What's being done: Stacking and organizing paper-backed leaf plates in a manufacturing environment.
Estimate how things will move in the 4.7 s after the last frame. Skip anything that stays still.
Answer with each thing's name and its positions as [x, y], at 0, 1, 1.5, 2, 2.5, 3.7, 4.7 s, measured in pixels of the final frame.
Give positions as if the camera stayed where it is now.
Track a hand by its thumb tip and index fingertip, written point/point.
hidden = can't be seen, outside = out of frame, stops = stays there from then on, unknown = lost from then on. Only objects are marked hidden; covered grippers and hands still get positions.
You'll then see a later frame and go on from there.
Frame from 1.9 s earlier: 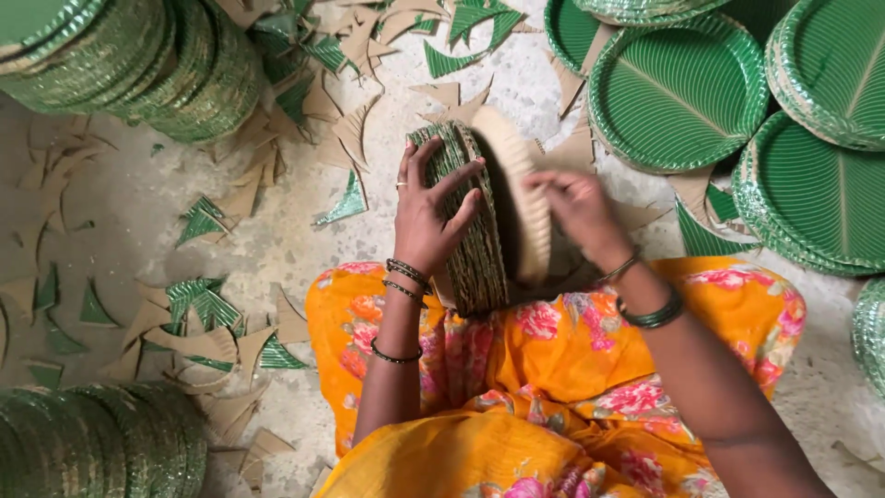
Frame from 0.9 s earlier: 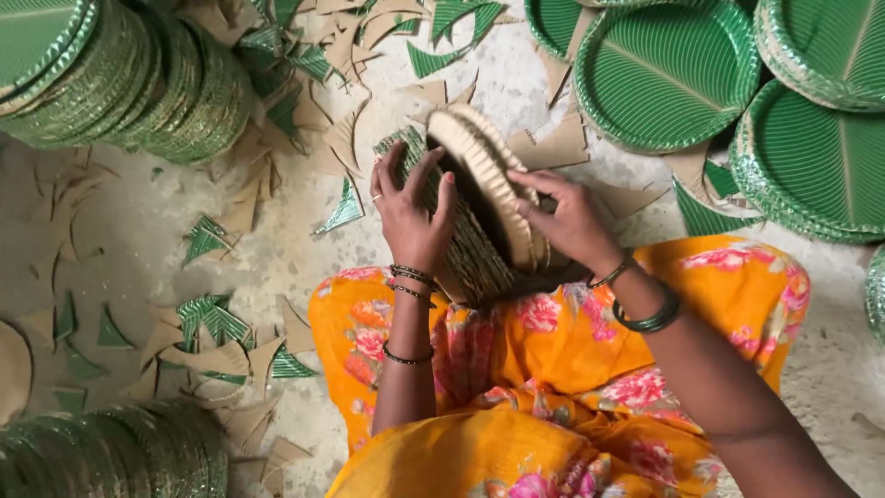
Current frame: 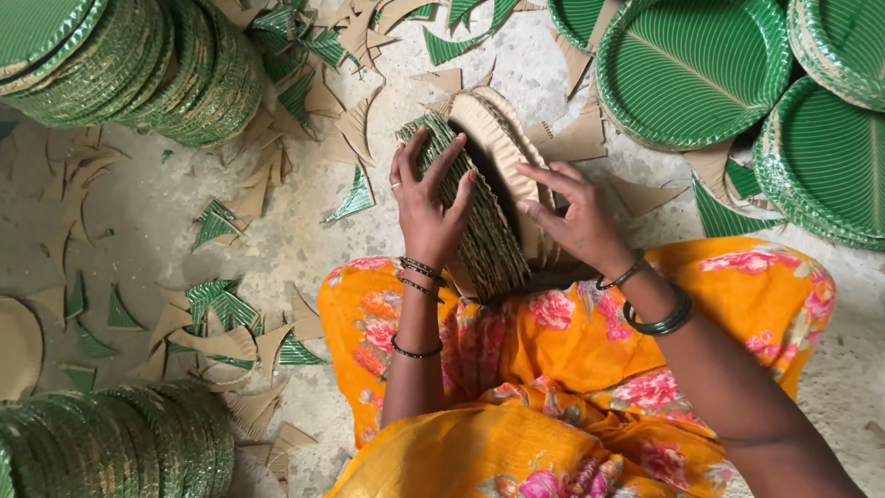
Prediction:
small stack of green leaf plates: [506, 173] [509, 171] [508, 169] [501, 169] [495, 168] [501, 156] [456, 125]
small stack of green leaf plates: [463, 214] [462, 218] [460, 219] [456, 220] [452, 222] [450, 217] [435, 212]
left hand: [471, 179]/[460, 141] [475, 178]/[461, 144] [475, 179]/[461, 145] [471, 177]/[458, 145] [472, 175]/[460, 144] [453, 175]/[458, 144] [477, 184]/[475, 156]
right hand: [519, 213]/[515, 168] [532, 200]/[518, 174] [533, 199]/[517, 172] [525, 202]/[514, 170] [519, 206]/[507, 182] [526, 193]/[519, 158] [488, 163]/[520, 77]

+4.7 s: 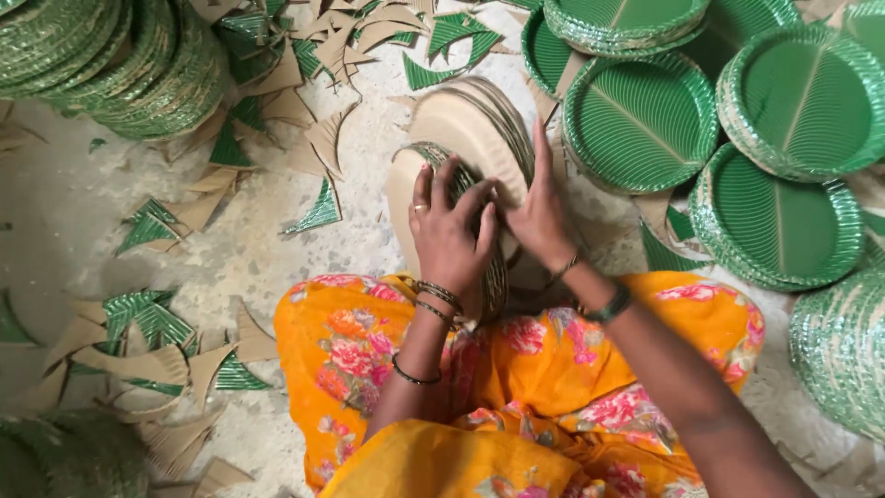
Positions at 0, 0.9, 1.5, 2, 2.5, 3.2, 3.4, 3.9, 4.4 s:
small stack of green leaf plates: [477, 152] [510, 102] stops
small stack of green leaf plates: [445, 232] [460, 234] [470, 228] [470, 221] [469, 221] [473, 216] [474, 215] [477, 213] [476, 205]
left hand: [489, 209]/[490, 183] [461, 199]/[472, 161] [484, 204]/[471, 166] [477, 203]/[467, 167] [457, 197]/[462, 165] [465, 219]/[466, 173] [465, 223]/[477, 181] [457, 223]/[467, 184] [450, 215]/[444, 176]
right hand: [497, 191]/[540, 117] [504, 242]/[496, 202] [503, 242]/[497, 214] [504, 243]/[499, 211] [501, 251]/[495, 213] [512, 242]/[505, 207] [515, 235]/[503, 199] [527, 218]/[520, 202] [524, 215]/[522, 193]

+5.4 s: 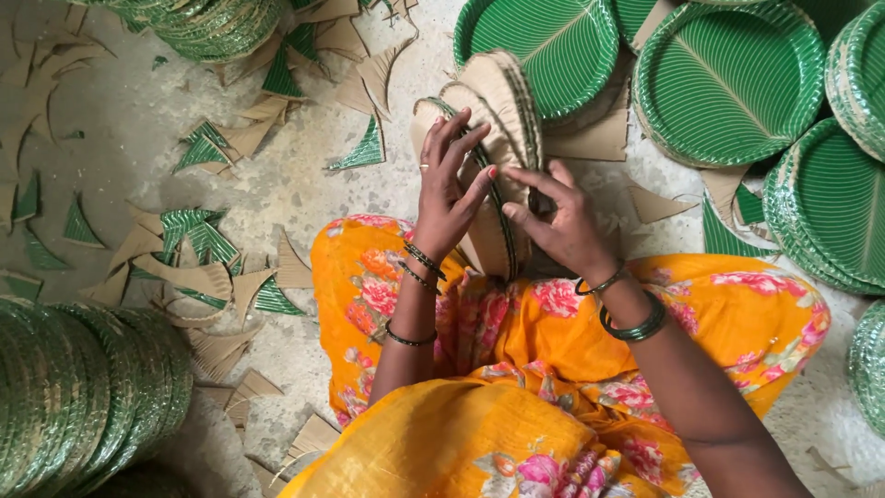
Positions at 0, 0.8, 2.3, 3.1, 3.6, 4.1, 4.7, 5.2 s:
small stack of green leaf plates: [484, 166] [480, 163] [521, 140] [507, 151] [819, 126] [635, 203] [625, 209] [596, 191]
single green leaf plate: hidden hidden outside outside [568, 200] [640, 186] [632, 195] [596, 185]
left hand: [493, 171]/[485, 129] [488, 169]/[477, 128] [474, 162]/[444, 113] outside [508, 262]/[516, 233] [525, 224]/[527, 216] [556, 226]/[529, 210] [145, 288]/[54, 309]
right hand: [515, 202]/[508, 173] [513, 206]/[510, 173] [575, 160]/[591, 151] [548, 176]/[579, 125] [786, 182]/outside [615, 254]/[593, 214] [594, 276]/[579, 249] [619, 216]/[611, 187]

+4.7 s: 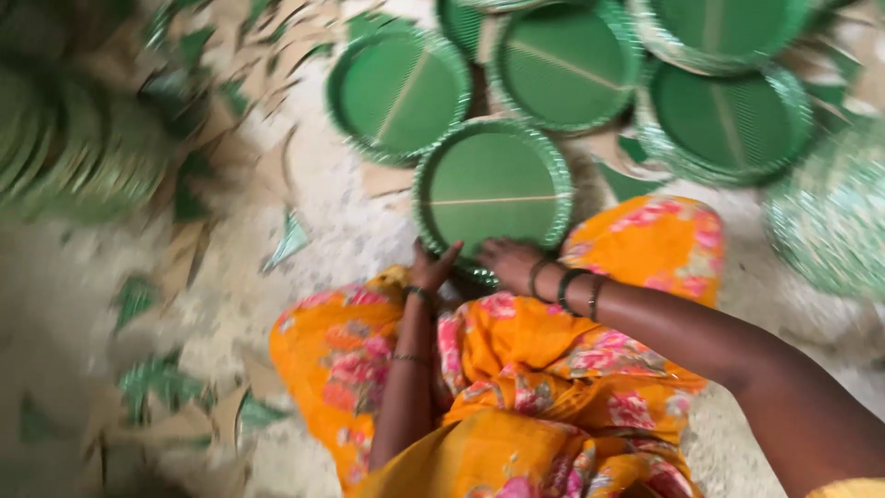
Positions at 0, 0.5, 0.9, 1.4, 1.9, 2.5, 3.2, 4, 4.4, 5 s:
small stack of green leaf plates: [492, 212] [443, 214] stops
single green leaf plate: [494, 196] [438, 210] stops
thick stack of green leaf plates: outside outside outside outside outside outside [119, 261] [93, 270] stops
bundle of green leaf plates: hidden hidden hidden hidden outside outside [185, 229] [172, 228] [178, 219] [205, 201]
left hand: [455, 245]/[428, 239] [39, 497]/outside outside outside outside outside [171, 231]/[81, 209] [184, 235]/[126, 215] [182, 235]/[128, 217] [165, 237]/[129, 211]
right hand: [500, 278]/[477, 260] [493, 219]/[476, 196] [319, 291]/[299, 272] outside outside outside [219, 225]/[207, 212] [223, 244]/[201, 204] [225, 241]/[197, 200] [252, 206]/[215, 191]

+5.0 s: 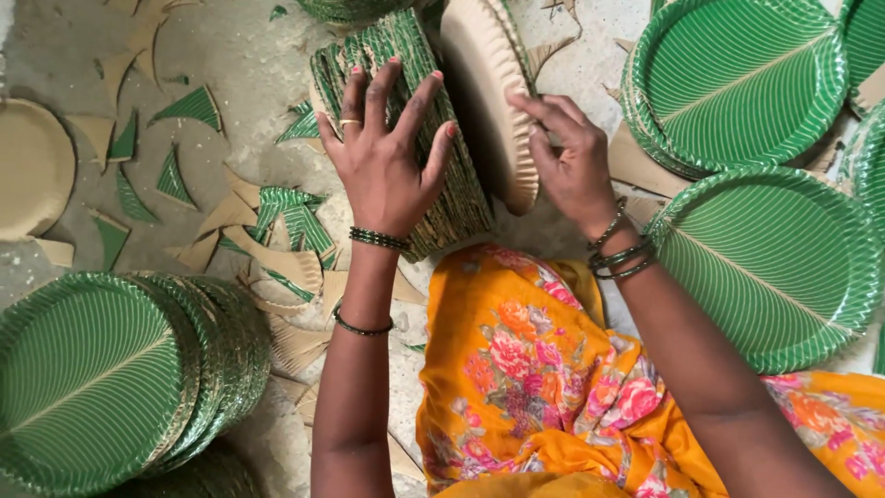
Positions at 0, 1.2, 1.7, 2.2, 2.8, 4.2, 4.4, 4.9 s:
thick stack of green leaf plates: [401, 138] [393, 140] [389, 139] [389, 145] [386, 148] [376, 142] [365, 143] [364, 144]
bundle of green leaf plates: [491, 100] [465, 97] [474, 102] [465, 108] [450, 105] [450, 100] [453, 100] [427, 105]
left hand: [449, 127]/[434, 77] [438, 132]/[422, 81] [431, 132]/[419, 82] [434, 138]/[422, 87] [438, 135]/[430, 89] [425, 130]/[430, 97] [414, 126]/[412, 85] [411, 117]/[386, 66]
right hand: [532, 133]/[512, 97] [459, 183]/[463, 128] [496, 149]/[483, 111] [500, 154]/[476, 118] [476, 163]/[471, 119] [507, 139]/[486, 97] [524, 139]/[487, 111] [458, 176]/[447, 116]

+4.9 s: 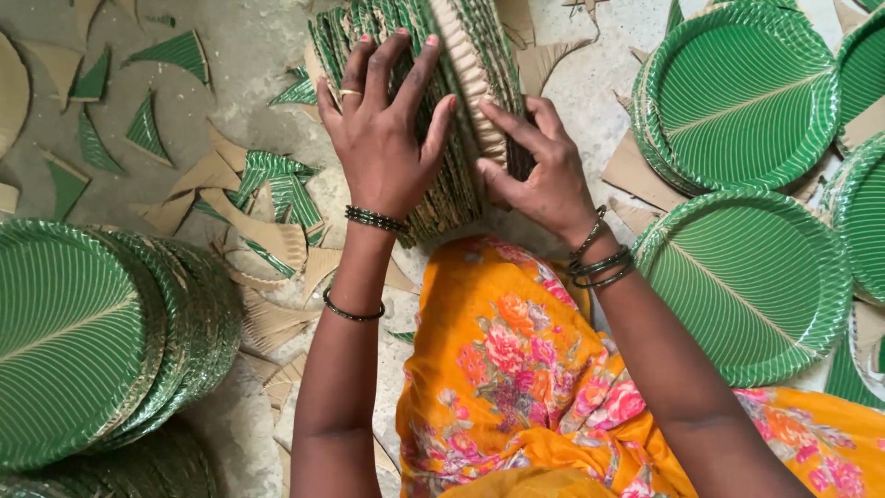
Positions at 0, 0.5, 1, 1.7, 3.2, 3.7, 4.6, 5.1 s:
thick stack of green leaf plates: [394, 122] [390, 123] [386, 127] [387, 127] [437, 117] [443, 103] [450, 86] [450, 99]
bundle of green leaf plates: [484, 90] [487, 89] [481, 96] [488, 93] outside stops
left hand: [448, 100]/[432, 41] [449, 97]/[430, 39] [450, 94]/[426, 39] [451, 90]/[427, 38] [499, 83]/[468, 33] [480, 72]/[478, 29] [486, 60]/[480, 1] [473, 72]/[464, 17]
right hand: [484, 169]/[486, 105] [489, 156]/[492, 93] [507, 146]/[484, 104] [517, 137]/[496, 89] [716, 44]/outside [571, 85]/[568, 35] [530, 129]/[525, 86] [514, 133]/[508, 92]

